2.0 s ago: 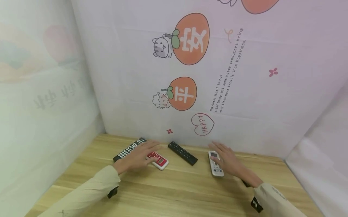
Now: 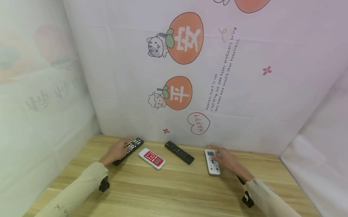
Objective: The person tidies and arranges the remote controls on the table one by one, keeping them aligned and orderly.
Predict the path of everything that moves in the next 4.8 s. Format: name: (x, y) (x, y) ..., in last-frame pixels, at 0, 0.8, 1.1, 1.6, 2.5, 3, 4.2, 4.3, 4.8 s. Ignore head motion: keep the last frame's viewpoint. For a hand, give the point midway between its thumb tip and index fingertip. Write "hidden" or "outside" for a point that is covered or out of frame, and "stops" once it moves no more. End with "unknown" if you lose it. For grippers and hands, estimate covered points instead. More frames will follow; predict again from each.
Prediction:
white remote with display: (213, 162) (212, 162) (211, 162) (209, 164) (200, 172) (194, 179) (191, 186) stops
right hand: (214, 151) (217, 158) (216, 158) (215, 160) (207, 168) (201, 174) (197, 181) stops

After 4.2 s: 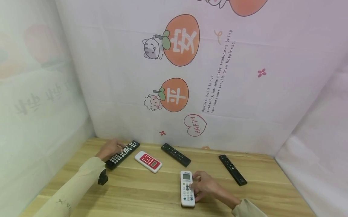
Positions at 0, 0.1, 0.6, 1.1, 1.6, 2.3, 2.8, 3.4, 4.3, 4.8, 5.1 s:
right hand: (194, 183) (194, 184) (194, 185) (195, 185) (202, 176) (216, 163) (228, 160) (236, 162) (235, 164) (232, 162) (233, 162)

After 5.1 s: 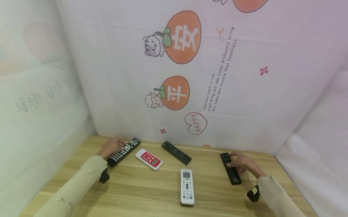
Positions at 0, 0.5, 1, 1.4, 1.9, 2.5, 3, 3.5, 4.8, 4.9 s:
slim black remote with logo: (231, 168) (227, 168) (223, 168) (219, 168) (211, 175) (203, 182) (202, 185) stops
right hand: (233, 160) (231, 159) (228, 159) (223, 160) (216, 164) (208, 171) (207, 174) (207, 174) (209, 170) (209, 169)

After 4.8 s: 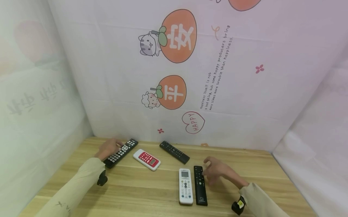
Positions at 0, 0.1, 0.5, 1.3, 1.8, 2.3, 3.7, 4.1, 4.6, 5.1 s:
right hand: (207, 169) (207, 167) (206, 161) (202, 154) (201, 151) (196, 150) (181, 150) (179, 152) stops

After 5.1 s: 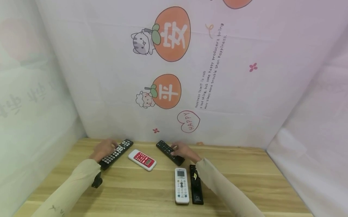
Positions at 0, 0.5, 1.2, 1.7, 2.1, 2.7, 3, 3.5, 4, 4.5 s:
black remote with dark buttons: (170, 153) (170, 153) (171, 152) (171, 151) (172, 152) (171, 159) (172, 163) (180, 166) (193, 167) (204, 169)
right hand: (174, 152) (174, 152) (175, 148) (176, 147) (178, 149) (178, 156) (178, 158) (186, 160) (199, 160) (209, 163)

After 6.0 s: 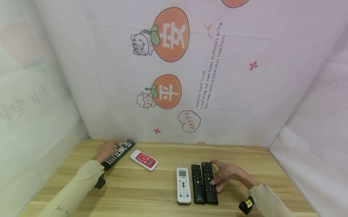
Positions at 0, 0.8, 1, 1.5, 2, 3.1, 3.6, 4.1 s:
right hand: (215, 173) (213, 169) (211, 168) (211, 169) (209, 160) (212, 165) (211, 166) (214, 168)

